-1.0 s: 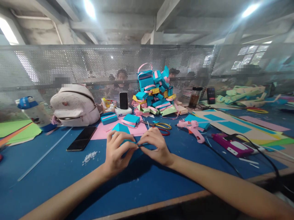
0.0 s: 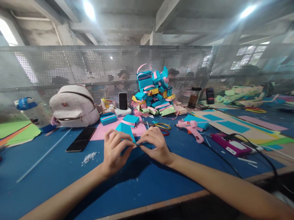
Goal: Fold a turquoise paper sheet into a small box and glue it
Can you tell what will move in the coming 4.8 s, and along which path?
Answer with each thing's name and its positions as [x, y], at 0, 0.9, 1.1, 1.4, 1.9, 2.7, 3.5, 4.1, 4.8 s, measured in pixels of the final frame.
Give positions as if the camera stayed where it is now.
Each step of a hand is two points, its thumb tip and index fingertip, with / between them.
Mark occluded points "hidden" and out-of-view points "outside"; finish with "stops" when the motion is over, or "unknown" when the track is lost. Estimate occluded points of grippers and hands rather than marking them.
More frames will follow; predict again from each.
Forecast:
folded turquoise paper sheet: [130, 141] [131, 140] [131, 141] [131, 141] [132, 142] [127, 135] [128, 136] [132, 145] [132, 148]
left hand: [134, 143]/[134, 145] [132, 141]/[130, 140] [131, 140]/[131, 140] [131, 139]/[132, 141] [133, 141]/[133, 143] [134, 142]/[135, 144] [133, 141]/[134, 144] [131, 139]/[132, 138] [134, 140]/[135, 142]
right hand: [138, 143]/[138, 145] [141, 138]/[141, 140] [141, 139]/[140, 141] [140, 140]/[140, 141] [139, 143]/[138, 140] [141, 140]/[140, 144] [140, 140]/[140, 144] [141, 138]/[142, 141] [139, 141]/[140, 143]

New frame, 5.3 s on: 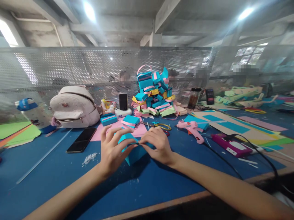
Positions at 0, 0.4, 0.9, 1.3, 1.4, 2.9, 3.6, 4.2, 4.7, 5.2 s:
folded turquoise paper sheet: [132, 148] [133, 149] [134, 147] [133, 145] [133, 145] [132, 145] [132, 137] [132, 144] stops
left hand: [135, 142]/[135, 141] [134, 141]/[135, 142] [135, 145]/[133, 149] [133, 147]/[134, 147] [133, 147]/[134, 147] [134, 140]/[134, 142] [134, 140]/[134, 143] [130, 137]/[130, 139] [112, 139]/[109, 140] unknown
right hand: [140, 142]/[141, 144] [140, 141]/[142, 143] [140, 141]/[142, 143] [141, 142]/[142, 145] [141, 142]/[142, 145] [141, 141]/[142, 143] [142, 140]/[143, 143] [143, 137]/[145, 141] stops

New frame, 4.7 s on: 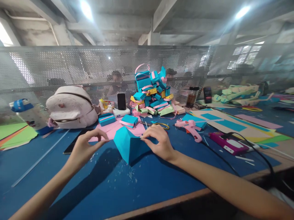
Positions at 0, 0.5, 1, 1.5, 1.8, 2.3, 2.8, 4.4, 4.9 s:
folded turquoise paper sheet: [130, 145] [129, 145] [129, 145] [130, 144] [134, 144] [134, 147] [133, 144] [133, 121] [135, 151]
right hand: [141, 137]/[143, 140] [141, 138]/[142, 141] [141, 138]/[142, 140] [141, 138]/[142, 140] [142, 138]/[143, 140] [143, 136]/[145, 139] [145, 132]/[146, 136] unknown

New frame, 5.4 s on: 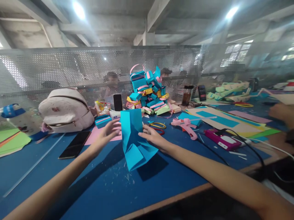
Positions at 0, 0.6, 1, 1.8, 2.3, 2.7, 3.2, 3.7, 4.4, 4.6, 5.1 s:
folded turquoise paper sheet: [135, 141] [131, 142] [128, 138] [128, 132] [128, 134] [127, 139] [129, 141] [130, 140] [125, 129] [126, 132] [125, 134]
left hand: [120, 129]/[121, 119] [120, 143]/[120, 129] [118, 139]/[115, 127] [118, 145]/[122, 144] [119, 143]/[124, 146] [122, 147]/[126, 149] [126, 153]/[130, 151] [123, 154]/[131, 152] [123, 141]/[121, 143] [121, 139]/[119, 133] [126, 141]/[122, 130]
right hand: [138, 133]/[136, 126] [138, 136]/[137, 125] [142, 136]/[140, 123] [138, 143]/[138, 140] [141, 138]/[137, 143] [139, 144]/[138, 146] [135, 151]/[135, 151] [138, 149]/[141, 151] [136, 137]/[140, 134] [136, 138]/[136, 136] [134, 139]/[132, 136]

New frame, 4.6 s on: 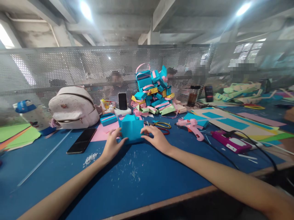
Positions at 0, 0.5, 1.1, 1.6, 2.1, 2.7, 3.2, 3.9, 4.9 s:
left hand: [126, 137]/[125, 131] [132, 139]/[128, 128] [128, 141]/[130, 131] [128, 144]/[129, 138] [128, 143]/[127, 142] [129, 144]/[132, 141] [135, 144]/[133, 144] [128, 147]/[124, 148] [125, 152]/[128, 145]
right hand: [141, 136]/[141, 134] [140, 137]/[137, 134] [142, 139]/[138, 134] [141, 140]/[138, 135] [141, 142]/[141, 140] [140, 141]/[140, 141] [135, 142]/[137, 142] [140, 141]/[146, 141] [142, 149]/[137, 143]

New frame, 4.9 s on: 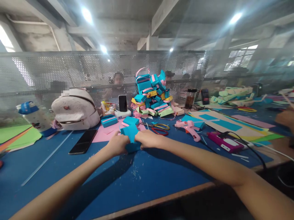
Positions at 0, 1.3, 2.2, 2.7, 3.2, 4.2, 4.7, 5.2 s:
folded turquoise paper sheet: [131, 136] [135, 141] [132, 140] [134, 141] [134, 148] [134, 145] [134, 146] [133, 126]
left hand: [126, 152]/[129, 146] [128, 151]/[132, 148] [129, 154]/[130, 155] [132, 147]/[133, 152] [133, 155]/[127, 162] [134, 159]/[136, 159] [119, 153]/[122, 154] [117, 129]/[108, 117]
right hand: [142, 149]/[138, 144] [144, 154]/[138, 148] [142, 150]/[138, 151] [137, 147]/[137, 147] [143, 151]/[142, 152] [145, 156]/[142, 158] [149, 156]/[148, 157] [147, 139]/[145, 144]

